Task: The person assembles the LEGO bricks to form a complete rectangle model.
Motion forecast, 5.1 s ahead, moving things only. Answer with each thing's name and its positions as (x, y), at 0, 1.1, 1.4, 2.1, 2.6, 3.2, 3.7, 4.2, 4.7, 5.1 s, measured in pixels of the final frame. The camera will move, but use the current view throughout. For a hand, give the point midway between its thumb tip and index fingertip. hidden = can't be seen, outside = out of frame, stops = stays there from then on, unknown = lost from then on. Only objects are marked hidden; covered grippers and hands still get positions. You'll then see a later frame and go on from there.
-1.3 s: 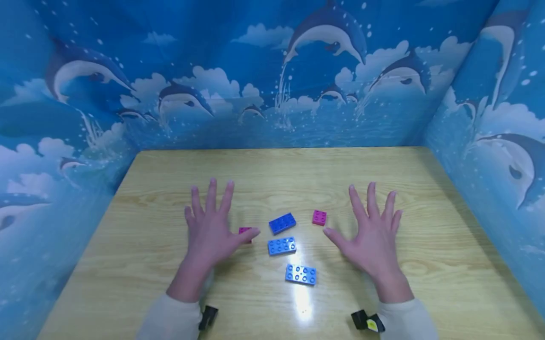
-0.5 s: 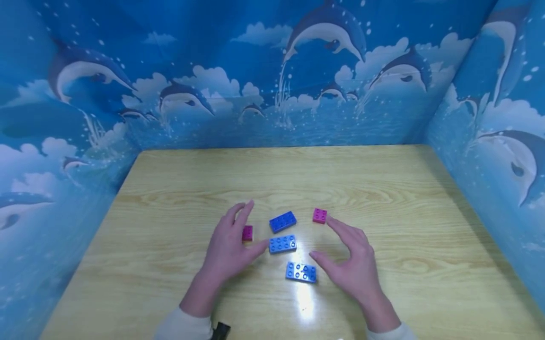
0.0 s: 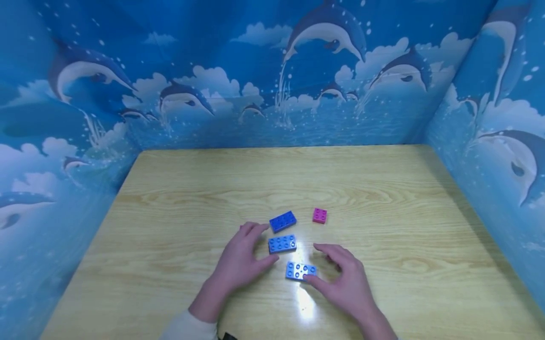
light blue 2x4 LEGO brick: (301, 272) (302, 272) (303, 271) (310, 263) (312, 256) (311, 247) (309, 242) (307, 239) (306, 238) (306, 235)
right hand: (309, 264) (307, 277) (309, 276) (316, 267) (319, 259) (317, 250) (315, 245) (313, 241) (312, 238) (312, 235)

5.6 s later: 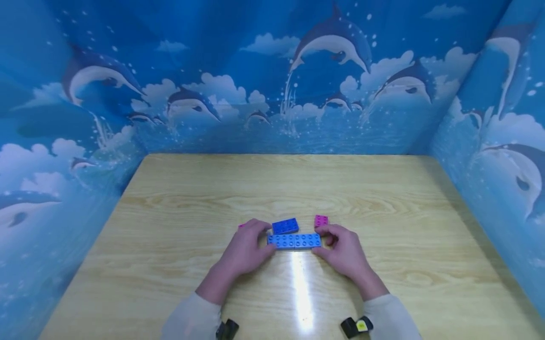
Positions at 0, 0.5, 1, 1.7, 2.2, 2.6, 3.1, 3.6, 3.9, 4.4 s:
dark blue 2x4 LEGO brick: (285, 227) (287, 226) (285, 223) (284, 221) (286, 219) (289, 223) (291, 231) (293, 236) stops
left hand: (272, 236) (280, 221) (280, 221) (277, 222) (278, 222) (280, 225) (282, 234) (284, 238) stops

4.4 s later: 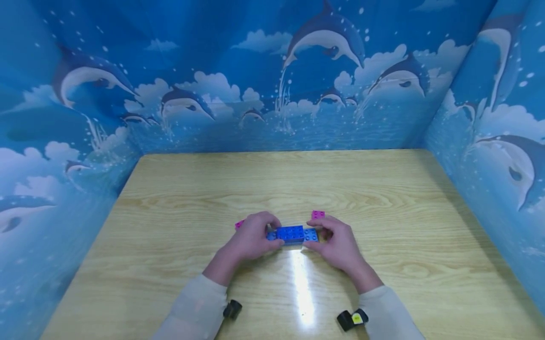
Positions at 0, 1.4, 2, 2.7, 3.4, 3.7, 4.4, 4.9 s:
right hand: (305, 235) (300, 236) (300, 237) (300, 237) (309, 226) (319, 218) stops

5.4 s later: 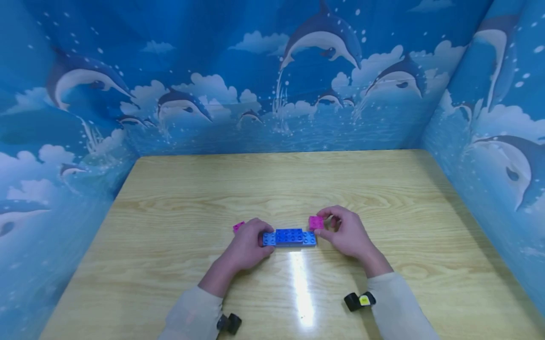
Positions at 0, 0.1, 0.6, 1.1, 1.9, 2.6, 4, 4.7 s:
pink 2x2 LEGO brick: (317, 223) (315, 225) (311, 232) stops
pink 2x2 LEGO brick: (238, 227) (238, 227) (238, 227) (238, 227) (238, 227) (238, 227) (240, 228) (256, 226)
left hand: (273, 241) (273, 241) (273, 241) (273, 241) (273, 241) (273, 241) (240, 231) (258, 230)
right hand: (316, 224) (315, 226) (311, 234) (309, 237) stops

